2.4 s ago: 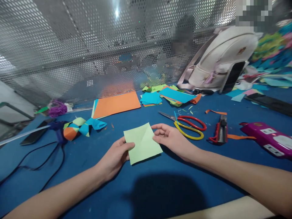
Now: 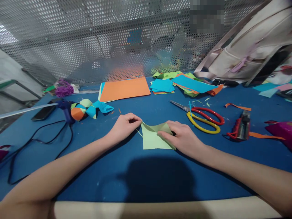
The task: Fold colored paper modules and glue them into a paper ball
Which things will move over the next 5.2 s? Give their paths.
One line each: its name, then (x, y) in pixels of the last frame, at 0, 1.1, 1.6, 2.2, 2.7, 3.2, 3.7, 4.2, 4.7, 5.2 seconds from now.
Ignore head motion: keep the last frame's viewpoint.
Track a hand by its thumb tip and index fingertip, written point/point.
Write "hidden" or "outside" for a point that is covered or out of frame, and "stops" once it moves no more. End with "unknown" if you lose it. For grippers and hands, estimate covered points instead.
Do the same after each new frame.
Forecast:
light green paper square: (155, 137) (159, 138) (160, 137) (159, 137) (159, 138) (159, 137) (159, 138) (158, 137) (159, 136) (163, 134)
left hand: (142, 122)/(143, 124) (142, 127)/(144, 129) (144, 125)/(146, 127) (144, 125)/(146, 128) (145, 125)/(146, 127) (145, 125)/(147, 127) (145, 124)/(146, 127) (145, 124)/(146, 127) (144, 124)/(147, 124) (150, 128)/(152, 127)
right hand: (159, 132)/(160, 136) (167, 136)/(157, 139) (166, 133)/(158, 134) (169, 136)/(161, 139) (167, 139)/(160, 139) (168, 140)/(159, 140) (169, 143)/(159, 140) (167, 145)/(157, 139) (169, 141)/(158, 136) (170, 127)/(160, 124)

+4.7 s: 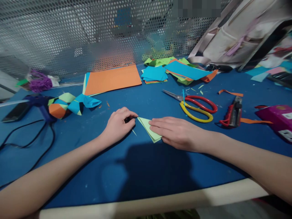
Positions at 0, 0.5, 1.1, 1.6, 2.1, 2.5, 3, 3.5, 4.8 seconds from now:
light green paper square: (151, 130) (154, 128) (153, 133) (155, 137) (155, 134) (151, 129) (150, 128) (152, 126) (153, 135)
left hand: (134, 118)/(138, 118) (141, 122)/(143, 121) (133, 123)/(137, 125) (154, 149)/(157, 136) (148, 143)/(146, 130) (147, 130)/(148, 125) (141, 125)/(138, 127) (143, 124)/(142, 120) (133, 125)/(136, 128)
right hand: (161, 134)/(150, 130) (162, 119)/(151, 117) (162, 129)/(156, 130) (161, 131)/(154, 129) (173, 127)/(175, 131) (167, 119)/(164, 123) (159, 127)/(154, 108) (162, 125)/(151, 113) (169, 125)/(168, 131)

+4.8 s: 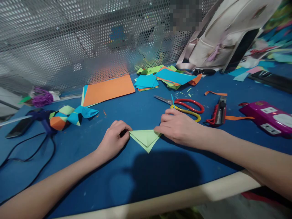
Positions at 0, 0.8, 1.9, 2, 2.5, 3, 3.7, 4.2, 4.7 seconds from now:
light green paper square: (146, 139) (143, 139) (141, 135) (141, 135) (140, 138) (141, 138) (141, 139) (141, 137) (143, 137)
left hand: (128, 131)/(131, 134) (136, 130)/(142, 127) (129, 126)/(133, 123) (130, 125)/(134, 122) (127, 124)/(133, 123) (130, 125)/(136, 123) (130, 126)/(136, 124) (129, 125)/(135, 123) (127, 126)/(136, 122)
right hand: (160, 129)/(160, 134) (154, 124)/(148, 125) (147, 125)/(146, 126) (147, 125)/(146, 125) (145, 129)/(146, 134) (144, 128)/(144, 132) (145, 134)/(147, 130) (148, 130)/(149, 129) (149, 124)/(150, 133)

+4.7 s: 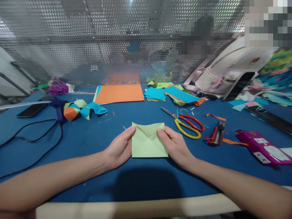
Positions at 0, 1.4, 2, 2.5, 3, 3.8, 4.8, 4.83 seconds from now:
light green paper square: (149, 141) (137, 124) (136, 129) (137, 128) (138, 128) (139, 132) stops
left hand: (137, 128)/(145, 126) (131, 118)/(134, 118) (130, 118)/(135, 119) (136, 125)/(135, 120) (135, 124)/(134, 121) (132, 120)/(138, 126) (138, 123)/(136, 134) (138, 123)/(136, 133)
right hand: (157, 130)/(156, 138) (143, 119)/(145, 120) (142, 123)/(144, 127) (138, 125)/(138, 130) (145, 122)/(145, 125) (145, 120)/(142, 122) (138, 122)/(139, 126) (137, 122)/(139, 126)

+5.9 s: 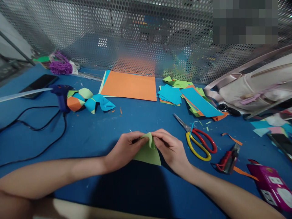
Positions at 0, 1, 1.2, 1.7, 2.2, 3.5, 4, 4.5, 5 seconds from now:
light green paper square: (149, 150) (148, 148) (147, 147) (148, 147) (147, 147) (147, 152) (147, 151) (145, 154) (143, 155)
left hand: (148, 138)/(149, 148) (146, 139)/(148, 144) (143, 140)/(145, 145) (145, 139)/(143, 146) (144, 138)/(146, 142) (144, 141)/(146, 143) (142, 142)/(145, 144) (147, 147)/(145, 145) (143, 146)/(143, 145)
right hand: (154, 138)/(147, 138) (153, 139)/(149, 139) (153, 140)/(149, 138) (152, 138)/(151, 140) (152, 140)/(148, 139) (151, 142)/(147, 141) (153, 144)/(147, 146) (151, 148)/(146, 149) (151, 149)/(144, 148)

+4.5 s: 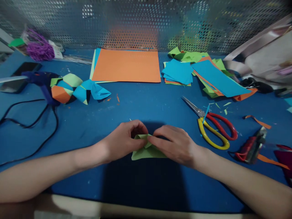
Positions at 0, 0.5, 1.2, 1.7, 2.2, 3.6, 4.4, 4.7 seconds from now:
left hand: (150, 140)/(147, 137) (144, 138)/(145, 138) (145, 139)/(149, 135) (142, 139)/(148, 137) (143, 136)/(147, 139) (146, 135)/(147, 138) (144, 134)/(145, 140) (144, 137)/(144, 140)
right hand: (155, 141)/(148, 142) (154, 143)/(145, 141) (153, 135)/(151, 138) (153, 137)/(151, 140) (152, 136)/(150, 138) (153, 135)/(148, 137) (155, 132)/(151, 135) (156, 138)/(151, 139)

